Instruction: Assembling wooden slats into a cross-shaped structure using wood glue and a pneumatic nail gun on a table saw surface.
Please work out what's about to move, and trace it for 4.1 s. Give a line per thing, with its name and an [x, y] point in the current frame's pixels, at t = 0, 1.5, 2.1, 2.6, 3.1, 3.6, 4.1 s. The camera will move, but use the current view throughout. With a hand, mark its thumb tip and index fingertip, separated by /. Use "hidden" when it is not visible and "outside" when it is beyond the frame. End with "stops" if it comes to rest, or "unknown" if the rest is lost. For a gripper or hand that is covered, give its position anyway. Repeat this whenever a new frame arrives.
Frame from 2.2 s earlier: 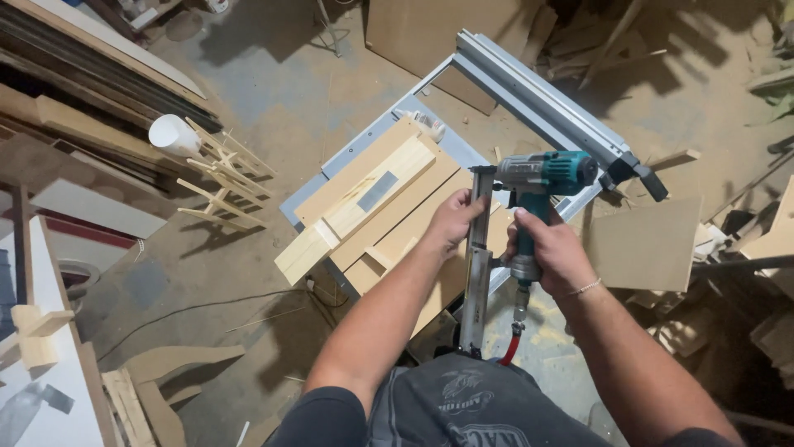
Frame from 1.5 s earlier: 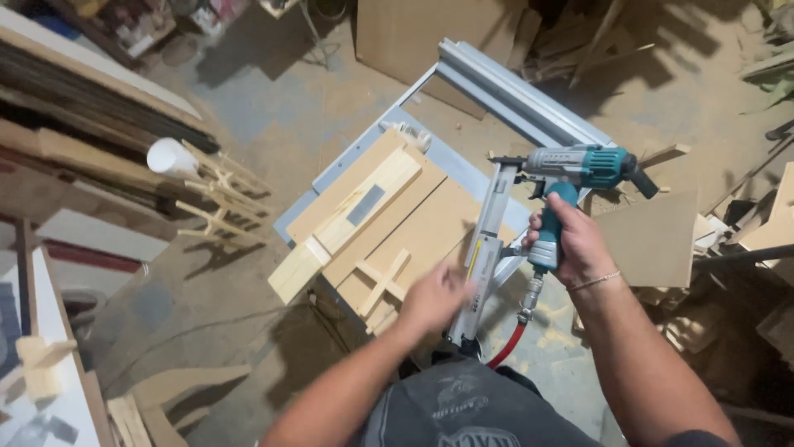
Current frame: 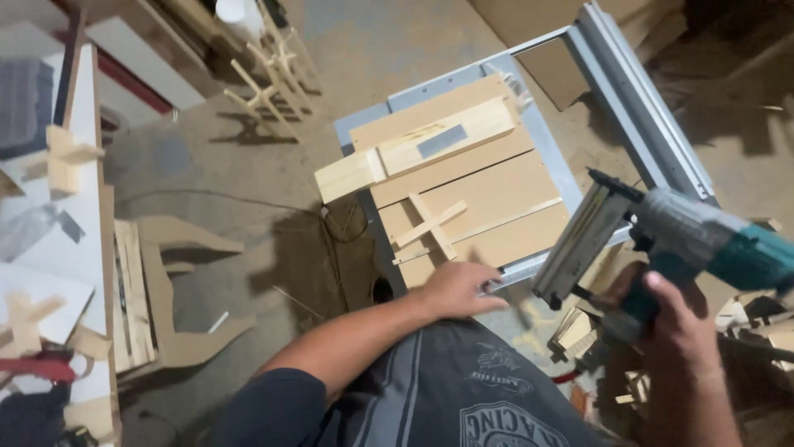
teal pneumatic nail gun: [664, 248] [538, 230] [579, 254] [587, 253] [577, 246] [549, 227] [499, 181]
wooden cross: [431, 225] [440, 191] [412, 182] [436, 184] [435, 194] [449, 198] [454, 188]
left hand: [503, 299]/[501, 278] [419, 190]/[432, 185] [400, 195]/[416, 195] [420, 192]/[420, 187] [421, 205]/[425, 186] [426, 192]/[443, 187] [444, 187]/[448, 178]
right hand: [645, 276]/[625, 283] [525, 244]/[532, 244] [560, 262]/[559, 292] [565, 263]/[566, 287] [555, 258]/[556, 276] [534, 246]/[539, 251] [493, 204]/[500, 219]

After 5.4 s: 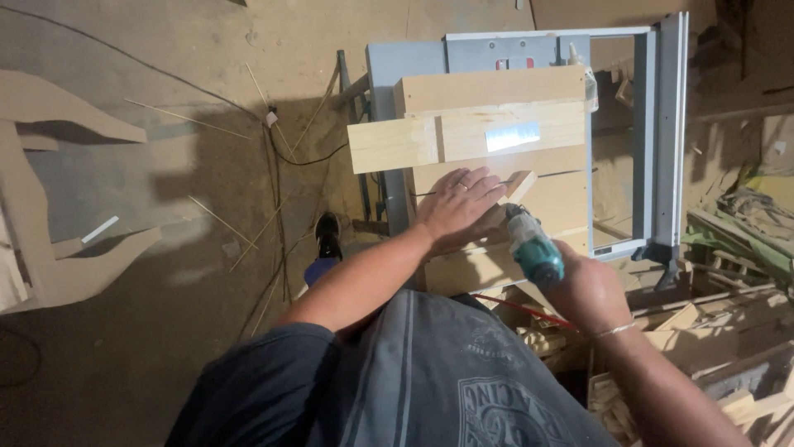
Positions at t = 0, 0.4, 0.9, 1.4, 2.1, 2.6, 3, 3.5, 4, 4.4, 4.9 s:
teal pneumatic nail gun: [531, 246] [533, 252] [541, 250] [541, 245] [576, 307] [597, 341] [599, 339] [541, 276] [533, 258] [524, 251] [527, 247]
left hand: [493, 200]/[502, 193] [490, 199]/[498, 193] [492, 198]/[499, 194] [491, 196]/[498, 191] [491, 219]/[509, 200] [509, 230]/[508, 217] [477, 208]/[476, 201] [497, 235]/[499, 204] [481, 206]/[494, 189] [482, 199]/[494, 188] [481, 199]/[494, 189]
right hand: [540, 278]/[546, 248] [539, 282]/[545, 246] [550, 285]/[557, 251] [551, 279]/[552, 246] [560, 335]/[562, 324] [580, 356]/[582, 348] [580, 352]/[578, 355] [542, 311]/[554, 274] [527, 305]/[540, 251] [522, 301]/[534, 251] [536, 289]/[542, 255]

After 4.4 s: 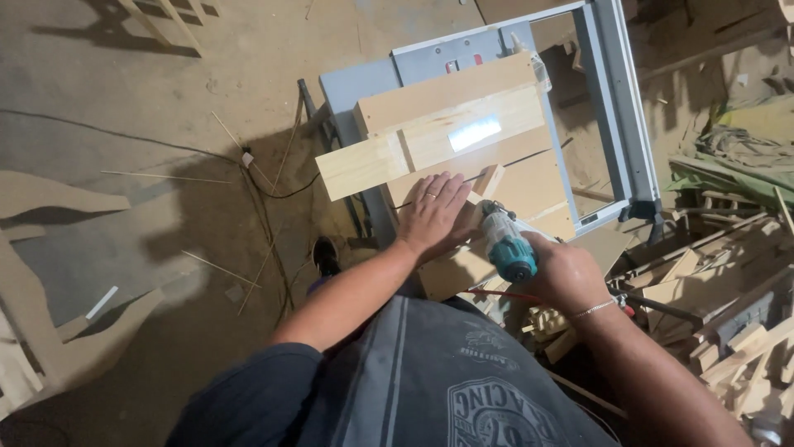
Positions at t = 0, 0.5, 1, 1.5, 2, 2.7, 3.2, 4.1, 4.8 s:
teal pneumatic nail gun: [506, 242] [510, 237] [556, 295] [586, 238] [558, 219] [549, 213] [547, 211] [604, 190] [563, 203]
wooden cross: [478, 197] [479, 197] [484, 204] [489, 209] [493, 211] [491, 209] [488, 208] [494, 211] [548, 255]
left hand: [459, 200]/[467, 187] [457, 200]/[467, 188] [478, 232]/[477, 194] [483, 233]/[467, 189] [491, 237]/[473, 190] [488, 236]/[472, 189] [488, 238]/[471, 188] [495, 241]/[478, 199] [521, 275]/[528, 265]
right hand: [514, 290]/[515, 240] [526, 275]/[525, 241] [548, 319]/[562, 327] [580, 270]/[579, 266] [566, 246]/[574, 250] [551, 242]/[564, 242] [551, 240]/[559, 239] [594, 231]/[603, 226] [561, 227]/[567, 192]

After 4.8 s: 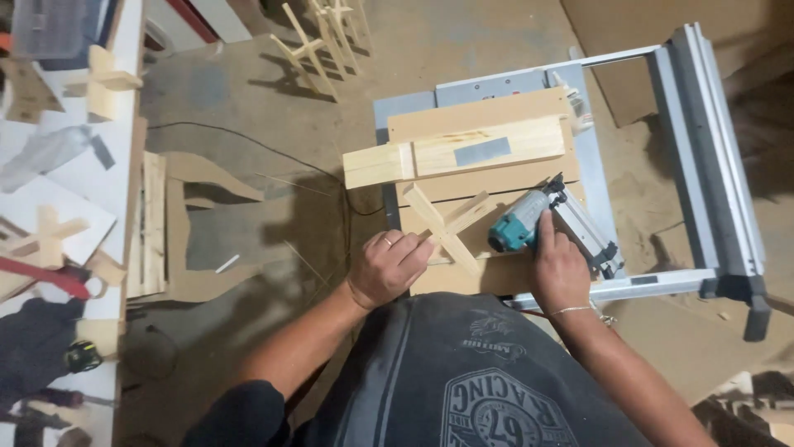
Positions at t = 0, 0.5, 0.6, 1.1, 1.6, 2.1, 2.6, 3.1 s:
teal pneumatic nail gun: [543, 223] [521, 221] [521, 222] [536, 222] [525, 222] [554, 220] [668, 207] [647, 212]
wooden cross: [443, 231] [422, 231] [421, 227] [449, 229] [432, 232] [450, 214] [457, 210] [457, 210]
left hand: [427, 251]/[433, 243] [409, 254]/[415, 243] [409, 248]/[409, 232] [423, 243]/[424, 245] [437, 239]/[426, 247] [446, 236]/[438, 224] [551, 275]/[530, 235] [522, 301]/[513, 227]
right hand: [541, 249]/[548, 212] [511, 254]/[514, 222] [507, 256]/[514, 222] [480, 243]/[470, 228] [487, 259]/[504, 235] [542, 261]/[563, 211] [623, 247]/[617, 261] [621, 230]/[611, 242]

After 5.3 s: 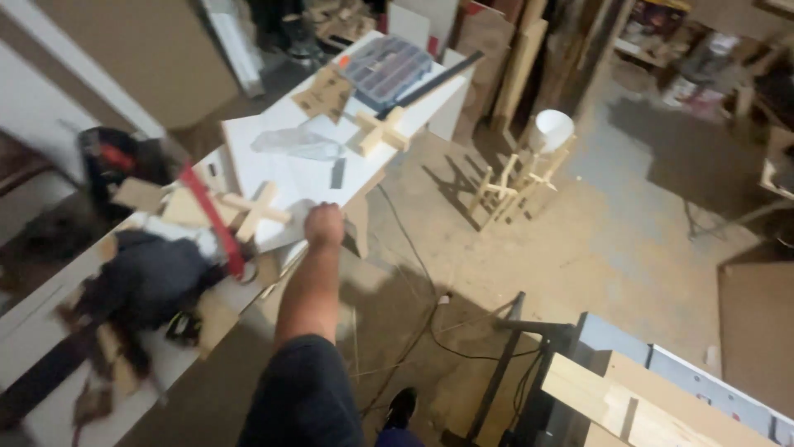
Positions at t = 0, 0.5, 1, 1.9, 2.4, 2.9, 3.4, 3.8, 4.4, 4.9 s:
left hand: [333, 214]/[334, 218] [373, 212]/[371, 207] outside outside outside outside outside outside outside outside

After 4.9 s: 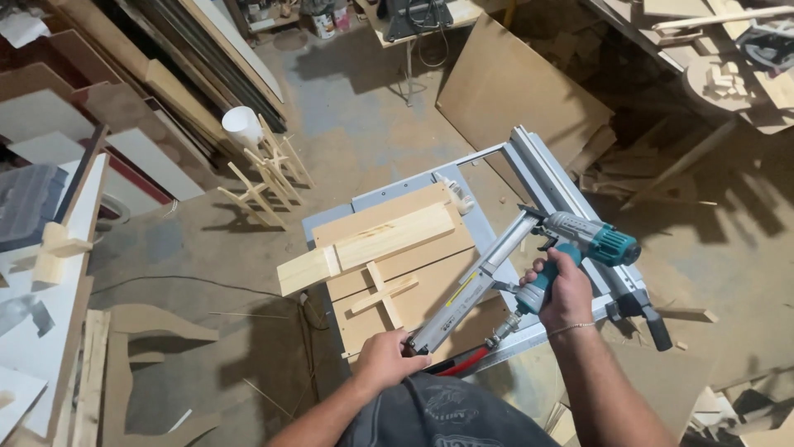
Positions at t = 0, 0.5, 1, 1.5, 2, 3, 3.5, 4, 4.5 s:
teal pneumatic nail gun: [561, 248] [549, 252] [579, 239] [505, 261] [455, 279] stops
wooden cross: [383, 294] [383, 294] [383, 294] [383, 294] [387, 293] [380, 300] [373, 297] [443, 269] [418, 284]
notched wooden slat: [370, 256] [370, 256] [370, 256] [370, 256] [370, 256] [365, 260] [350, 268] [300, 285] [352, 267]
left hand: [431, 361]/[413, 352] [462, 324]/[444, 318] [484, 306]/[462, 284] [413, 352]/[409, 356] [376, 309]/[368, 297] [302, 284]/[311, 291] [285, 285]/[292, 291] [235, 306]/[243, 288] [315, 216]/[314, 224]
right hand: [548, 249]/[549, 256] [532, 256]/[533, 268] [560, 255]/[550, 270] [498, 292]/[519, 228] [458, 307]/[448, 267] [395, 294]/[395, 288] [387, 296]/[386, 294] [408, 292]/[416, 278] [384, 308]/[392, 312]

